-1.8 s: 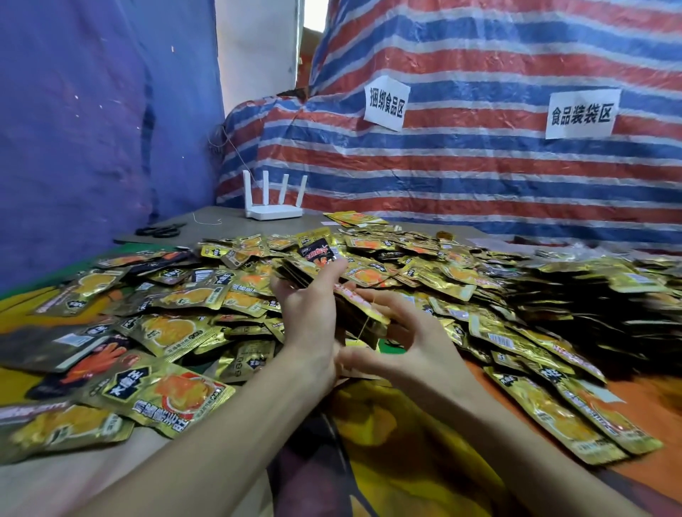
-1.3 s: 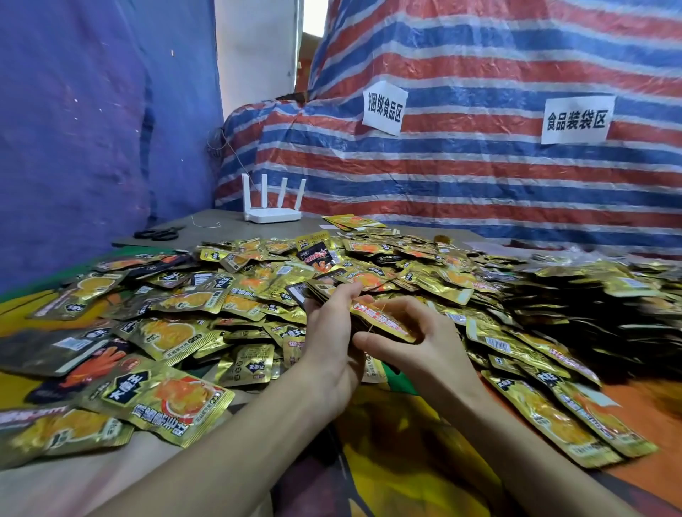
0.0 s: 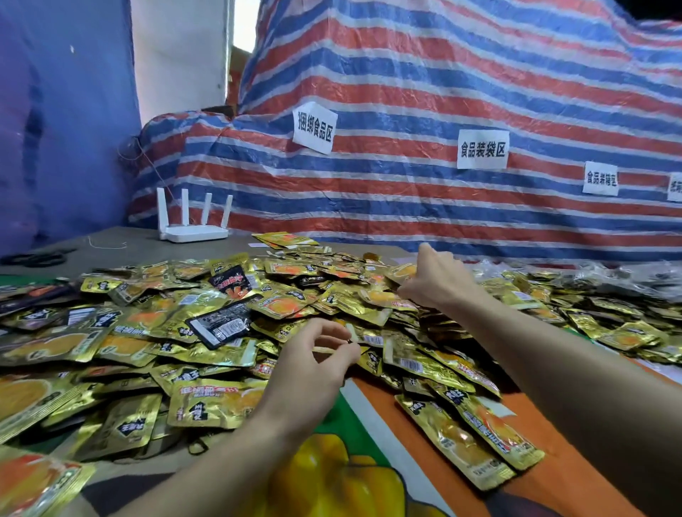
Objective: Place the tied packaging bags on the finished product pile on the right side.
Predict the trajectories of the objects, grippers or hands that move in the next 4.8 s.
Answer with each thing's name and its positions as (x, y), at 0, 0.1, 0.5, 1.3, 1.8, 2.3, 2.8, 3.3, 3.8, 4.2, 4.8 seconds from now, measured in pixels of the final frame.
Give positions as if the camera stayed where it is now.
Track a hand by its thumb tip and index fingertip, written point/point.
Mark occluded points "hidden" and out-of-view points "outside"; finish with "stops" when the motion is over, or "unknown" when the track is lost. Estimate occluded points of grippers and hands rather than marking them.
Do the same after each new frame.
bundle of golden snack packets: (404, 276) (402, 282) (406, 286) (413, 293) stops
bundle of golden snack packets: hidden hidden hidden hidden hidden hidden (242, 313) (256, 330) (278, 314) (268, 363) (269, 369)
left hand: (355, 340)/(355, 337) (351, 341)/(355, 339) (336, 343)/(343, 332) outside/(98, 417) (222, 427)/(239, 359) (214, 388)/(250, 365) (225, 292)/(234, 291) (231, 295)/(237, 295) (251, 292)/(263, 284) (285, 365)/(284, 328) (292, 380)/(301, 348)
right hand: (403, 287)/(417, 264) (407, 289)/(416, 264) (399, 303)/(408, 297) (366, 424)/(395, 367) (423, 432)/(436, 399) (388, 388)/(403, 381) (302, 292)/(308, 301) (288, 308)/(294, 303) (267, 312)/(267, 294) (272, 340)/(260, 315) (299, 307)/(263, 293)

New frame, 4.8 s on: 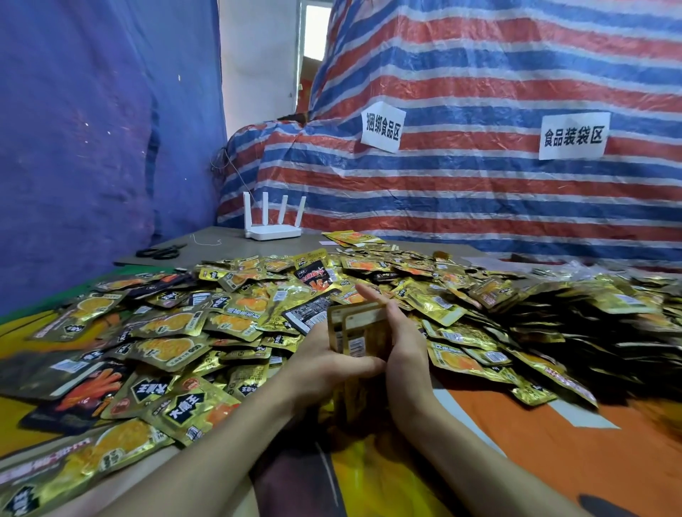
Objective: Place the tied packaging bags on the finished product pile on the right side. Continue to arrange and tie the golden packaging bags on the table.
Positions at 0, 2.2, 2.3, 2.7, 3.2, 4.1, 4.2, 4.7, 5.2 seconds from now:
bundle of golden snack packets: (360, 352) (350, 353) (353, 355) (358, 357) (344, 350) (338, 375) (335, 372) (335, 372) (323, 359)
thin yellow rubber band: hidden hidden hidden hidden (417, 360) (390, 355) (392, 351) (421, 307) (379, 338)
left hand: (382, 363)/(388, 336) (373, 367)/(367, 324) (378, 369)/(370, 323) (379, 374)/(384, 309) (373, 360)/(375, 303) (369, 369)/(415, 335) (360, 359)/(400, 329) (358, 374)/(363, 358) (341, 327)/(335, 310)

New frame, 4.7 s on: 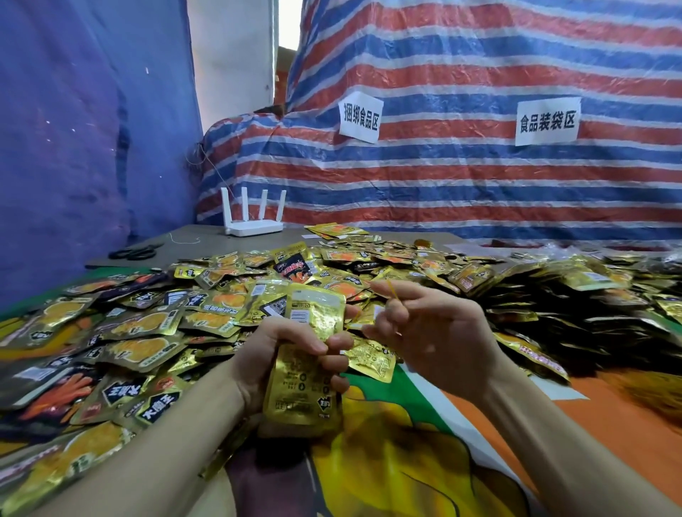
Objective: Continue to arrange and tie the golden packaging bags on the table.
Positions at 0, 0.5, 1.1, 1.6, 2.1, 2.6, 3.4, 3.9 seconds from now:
bundle of golden snack packets: (305, 360) (300, 350) (321, 318) (324, 329) (345, 322) (483, 253) (485, 270) (485, 270)
thin yellow rubber band: (392, 292) (355, 326) (332, 308) hidden hidden hidden hidden hidden
left hand: (331, 361)/(337, 346) (319, 317)/(313, 301) (306, 269)/(334, 295) (331, 289)/(329, 309) (352, 290)/(308, 267) (391, 343)/(391, 317) (318, 375)/(324, 309) (343, 344)/(355, 288)
right hand: (397, 309)/(371, 293) (348, 332)/(346, 293) (305, 351)/(321, 301) (313, 371)/(326, 311) (349, 362)/(362, 314) (481, 263)/(498, 241) (416, 374)/(385, 293) (411, 340)/(403, 318)

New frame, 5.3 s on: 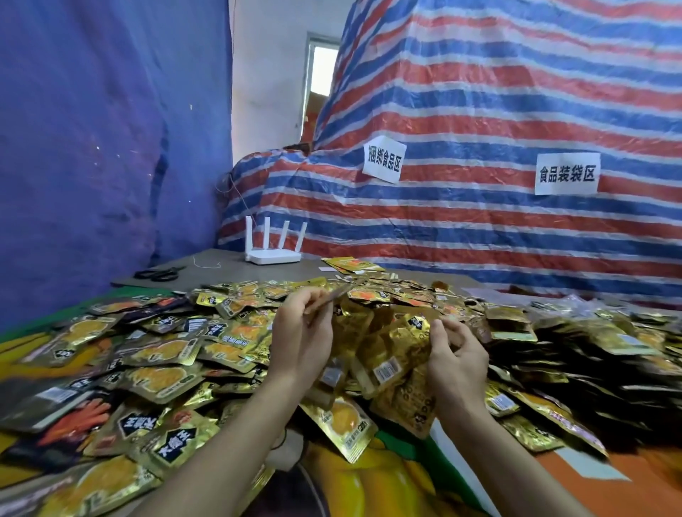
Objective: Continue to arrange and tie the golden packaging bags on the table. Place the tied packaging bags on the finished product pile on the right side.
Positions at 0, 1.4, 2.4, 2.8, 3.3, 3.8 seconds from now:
bundle of golden snack packets: (384, 357) (404, 378) (438, 387) (432, 385) (430, 384) (489, 391)
left hand: (329, 295)/(335, 299) (382, 331)/(354, 372) (451, 414)/(429, 377) (447, 420)/(435, 364) (444, 410)/(425, 375) (503, 418)/(536, 347)
right hand: (438, 317)/(429, 316) (405, 367)/(412, 345) (485, 319)/(425, 335) (458, 321)/(426, 346) (478, 323)/(423, 342) (530, 394)/(530, 395)

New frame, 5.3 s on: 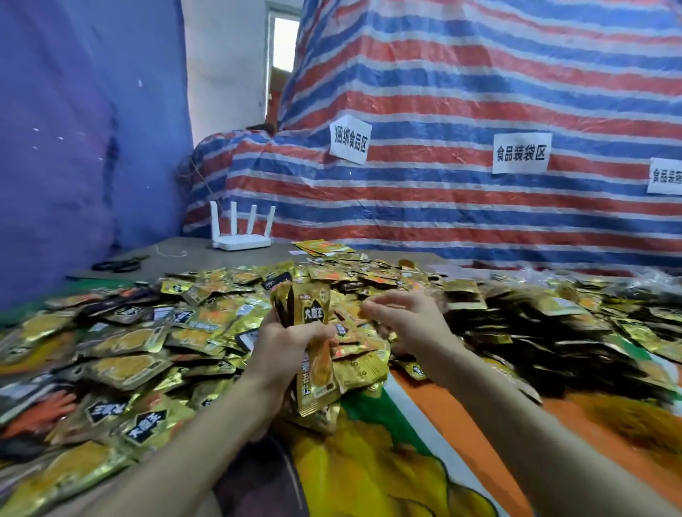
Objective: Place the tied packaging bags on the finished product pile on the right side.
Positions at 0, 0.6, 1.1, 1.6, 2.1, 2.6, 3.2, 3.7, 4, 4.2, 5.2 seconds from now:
bundle of golden snack packets: (309, 346) (287, 360) (287, 358) (264, 329) (289, 332) (302, 335) (432, 283) (475, 268) (471, 273) (471, 274) (472, 281)
thin yellow rubber band: (365, 311) (334, 345) (353, 326) (292, 347) (300, 321) hidden hidden hidden hidden hidden hidden
left hand: (331, 332)/(334, 331) (317, 345)/(326, 348) (320, 342)/(328, 339) (279, 293)/(265, 300) (293, 294)/(330, 318) (323, 321)/(292, 281) (402, 320)/(383, 320) (416, 324)/(417, 325) (397, 321)/(399, 319) (364, 316)/(365, 312) (274, 382)/(294, 338)
right hand: (362, 305)/(361, 311) (330, 341)/(325, 350) (347, 328)/(337, 292) (268, 375)/(281, 319) (278, 367)/(304, 310) (294, 385)/(313, 326) (422, 314)/(453, 295) (478, 279)/(485, 269) (464, 282)/(479, 290) (460, 269)/(477, 276) (324, 367)/(318, 329)

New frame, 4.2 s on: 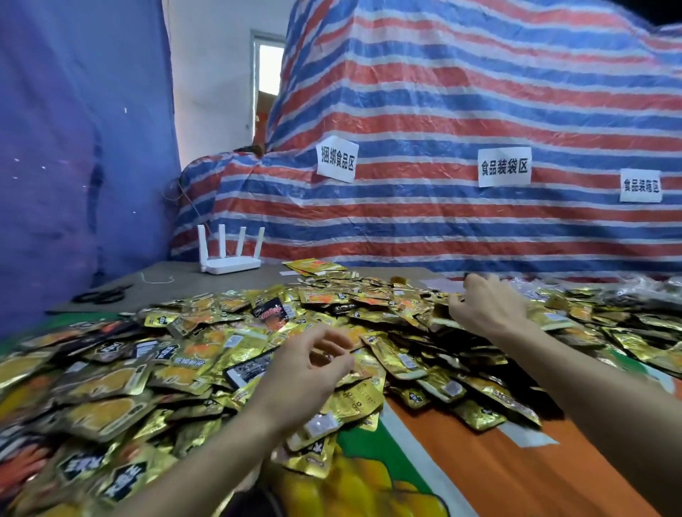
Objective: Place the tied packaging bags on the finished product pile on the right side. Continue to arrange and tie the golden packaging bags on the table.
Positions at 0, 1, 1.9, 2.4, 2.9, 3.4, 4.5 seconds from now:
bunch of golden snack packets: hidden hidden (316, 347) (314, 356) (316, 372) (312, 372) (300, 382)
left hand: (354, 353)/(354, 347) (261, 426)/(282, 375) (284, 353)/(282, 342) (286, 344)/(287, 332) (289, 357)/(277, 341) (304, 399)/(304, 372) (317, 350)/(300, 332)
right hand: (450, 293)/(468, 298) (315, 405)/(307, 362) (318, 354)/(327, 345) (308, 360)/(311, 355) (345, 324)/(322, 341) (317, 335)/(316, 332) (333, 323)/(305, 345)

